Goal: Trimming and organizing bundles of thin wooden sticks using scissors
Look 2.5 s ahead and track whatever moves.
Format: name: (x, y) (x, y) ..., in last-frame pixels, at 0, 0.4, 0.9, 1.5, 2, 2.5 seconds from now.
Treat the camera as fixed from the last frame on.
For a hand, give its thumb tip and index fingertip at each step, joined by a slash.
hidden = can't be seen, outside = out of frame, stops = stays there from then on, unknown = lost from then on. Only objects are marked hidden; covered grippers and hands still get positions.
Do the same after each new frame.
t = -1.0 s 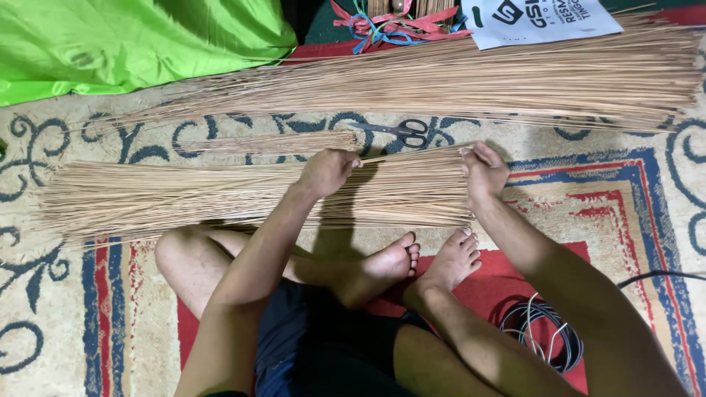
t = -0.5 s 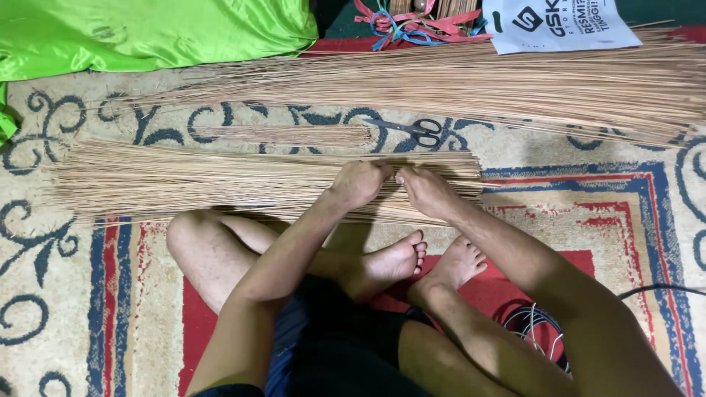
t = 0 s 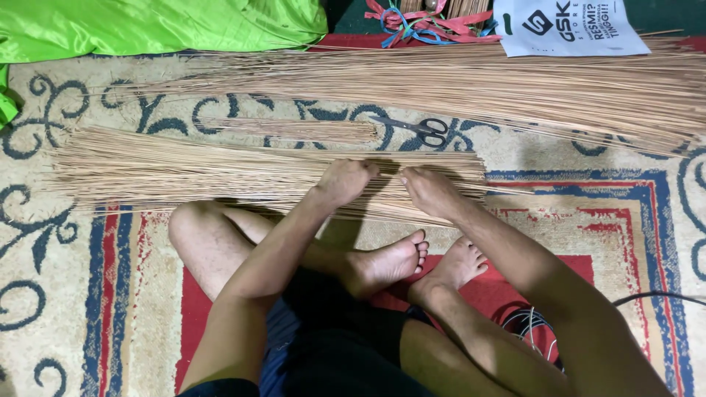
single thin wooden stick: (333, 164) (355, 164) (389, 170) (413, 175) (456, 178) (498, 188)
left hand: (361, 181)/(368, 175) (329, 178)/(337, 173) (354, 178)/(360, 175) (350, 179)/(360, 175) (334, 180)/(345, 176) (319, 179)/(332, 173)
right hand: (408, 185)/(402, 182) (418, 180)/(415, 181) (399, 180)/(395, 179) (388, 179)/(386, 180) (395, 181)/(392, 180) (417, 177)/(415, 183)

